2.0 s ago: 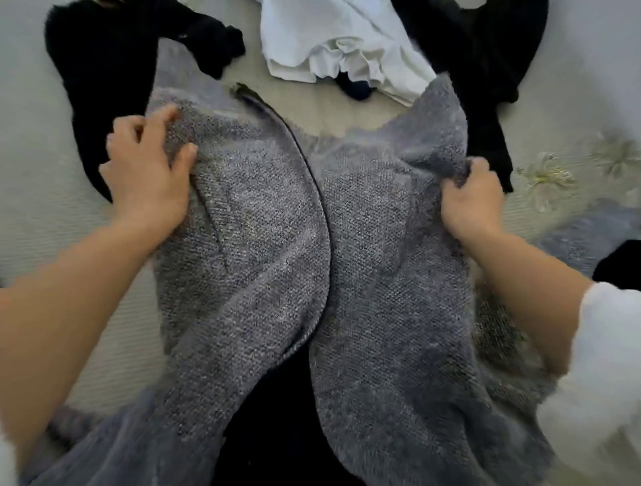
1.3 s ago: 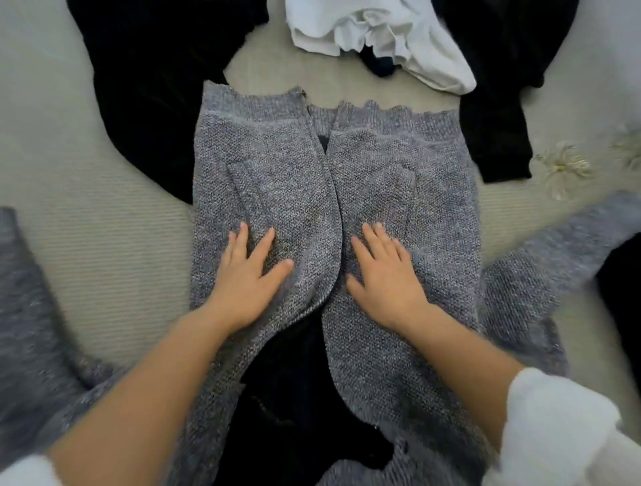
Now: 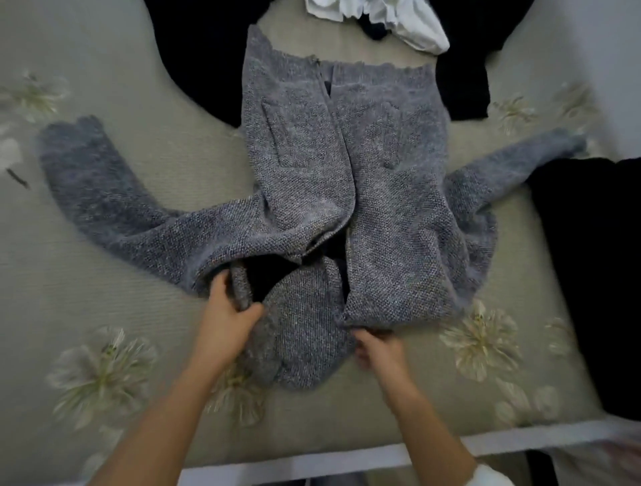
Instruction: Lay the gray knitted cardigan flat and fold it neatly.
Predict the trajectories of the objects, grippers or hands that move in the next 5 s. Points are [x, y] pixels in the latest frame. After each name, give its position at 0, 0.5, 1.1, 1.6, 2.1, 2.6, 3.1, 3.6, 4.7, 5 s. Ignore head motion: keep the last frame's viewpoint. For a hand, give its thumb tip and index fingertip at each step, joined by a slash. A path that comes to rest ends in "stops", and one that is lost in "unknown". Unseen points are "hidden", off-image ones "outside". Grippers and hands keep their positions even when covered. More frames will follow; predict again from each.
gray knitted cardigan: [340, 210] [359, 251] [353, 227] [358, 240] [356, 241] [353, 232] [341, 223] [326, 215] [352, 215] [351, 227]
left hand: [264, 301]/[233, 267] outside [265, 290]/[264, 292] [220, 329]/[168, 343] [336, 308]/[328, 286] [311, 232]/[315, 219] [235, 157]/[218, 136] [237, 153]/[217, 137] [240, 155]/[219, 138] [295, 212]/[293, 189]
right hand: [347, 330]/[350, 336] [473, 445]/[480, 443] [468, 284]/[461, 299] [502, 321]/[508, 336] [365, 291]/[371, 284] [373, 219]/[374, 235] [335, 112]/[348, 110] [389, 38]/[390, 43] [376, 163]/[381, 144] [362, 262]/[378, 246]

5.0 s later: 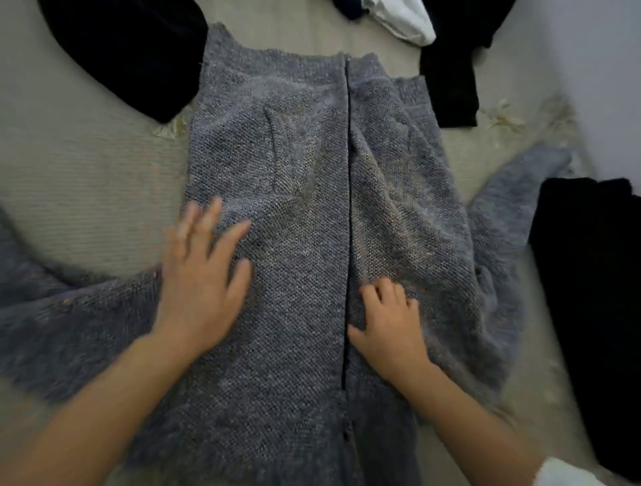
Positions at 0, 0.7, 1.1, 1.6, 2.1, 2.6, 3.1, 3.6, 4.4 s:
gray knitted cardigan: [325, 266] [326, 286] [336, 282] [369, 287] [368, 269] [350, 228] [341, 212] [334, 212] [341, 216]
left hand: [250, 258]/[247, 222] [296, 385]/[294, 337] [383, 352]/[361, 299] [458, 370]/[447, 304] [453, 321]/[431, 283] [350, 118]/[318, 84] [322, 96]/[312, 90] [306, 100]/[290, 79] [310, 109]/[290, 81]
right hand: [341, 314]/[360, 290] [342, 373]/[341, 343] [520, 283]/[533, 278] [638, 253]/outside [492, 251]/[488, 211] [388, 101]/[376, 94] [360, 93]/[363, 95] [346, 104]/[341, 100] [447, 87]/[445, 93]

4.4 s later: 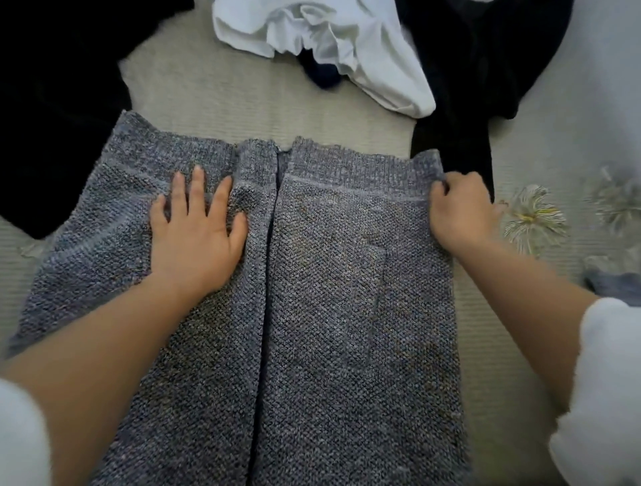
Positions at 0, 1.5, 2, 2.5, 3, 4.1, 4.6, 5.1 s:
gray knitted cardigan: [275, 361] outside outside outside outside outside outside hidden
left hand: [241, 213]/[222, 175] outside outside outside outside outside outside unknown
right hand: [444, 178]/[444, 182] outside outside outside unknown

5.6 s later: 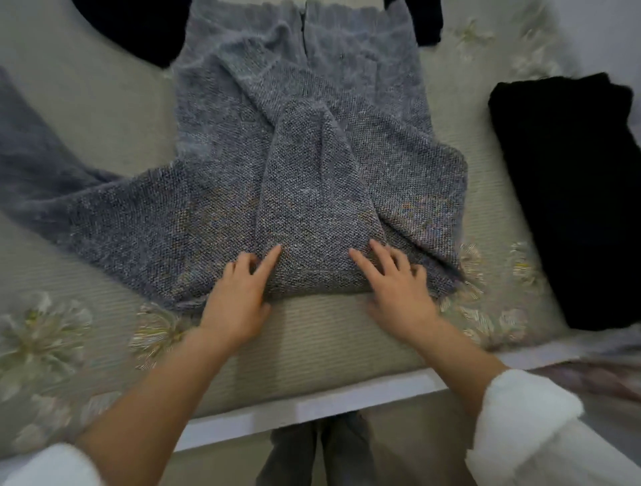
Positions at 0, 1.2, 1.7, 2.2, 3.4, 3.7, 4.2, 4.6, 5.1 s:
gray knitted cardigan: [306, 165] [300, 220] [244, 227] [237, 241] [340, 222] [343, 216] [343, 214] [338, 210] [337, 211]
left hand: [268, 302]/[277, 240] [60, 240]/[63, 252] outside outside [366, 227]/[332, 178] [320, 286]/[274, 241] [322, 288]/[287, 250] [289, 153]/[259, 132] [272, 139]/[234, 107]
right hand: [374, 298]/[355, 248] [226, 277]/[216, 235] [174, 325]/[165, 285] [144, 346]/[119, 310] [412, 194]/[402, 196] [373, 158]/[374, 170] [432, 174]/[434, 157] [395, 238]/[393, 205] [395, 229]/[394, 206]

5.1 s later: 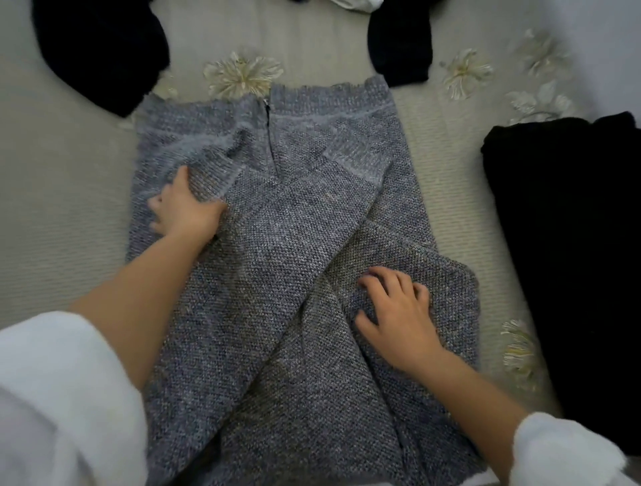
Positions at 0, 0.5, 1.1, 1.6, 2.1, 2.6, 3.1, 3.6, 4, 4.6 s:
gray knitted cardigan: [290, 281] [283, 281] [281, 280] [272, 291] [272, 291] outside [284, 408] [281, 323] [282, 316] [293, 327]
left hand: [223, 196]/[182, 163] [136, 158]/[144, 136] [244, 225]/[233, 183] [289, 369]/[275, 307] [214, 466]/[270, 408] outside [100, 413]/[190, 370] [211, 263]/[204, 225] [245, 313]/[230, 276] [155, 356]/[101, 347]
right hand: [355, 306]/[358, 275] [355, 293]/[364, 262] [336, 301]/[342, 258] [331, 425]/[324, 354] [409, 435]/[345, 396] outside [413, 304]/[375, 278] [344, 230]/[349, 203] [308, 294]/[313, 256] [408, 295]/[450, 271]

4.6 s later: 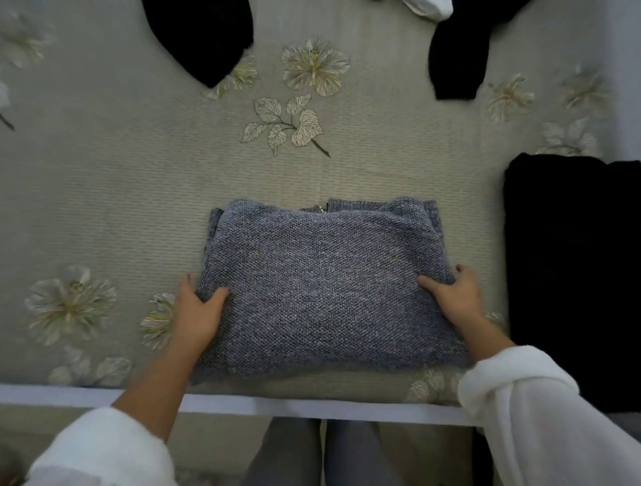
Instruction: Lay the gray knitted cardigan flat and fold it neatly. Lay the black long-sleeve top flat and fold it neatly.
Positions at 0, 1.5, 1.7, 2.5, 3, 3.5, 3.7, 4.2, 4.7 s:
gray knitted cardigan: [329, 286] outside [633, 288] [633, 284] [601, 263] stops
black long-sleeve top: [466, 35] [466, 35] [466, 35] [466, 35] [466, 35] [480, 2] [478, 3] [479, 44] [406, 202]
left hand: [229, 287]/[188, 273] outside [617, 307]/outside [606, 271]/[614, 248] [385, 182]/[386, 164] [366, 143]/[362, 122] [363, 142]/[361, 122] [365, 149]/[362, 131] [362, 253]/[361, 210]
right hand: [419, 278]/[454, 267] outside/[630, 398] outside [628, 324]/outside [462, 196]/[473, 170] [452, 106]/[457, 66] [453, 85]/[456, 72] [414, 174]/[415, 153] [347, 363]/[323, 353]

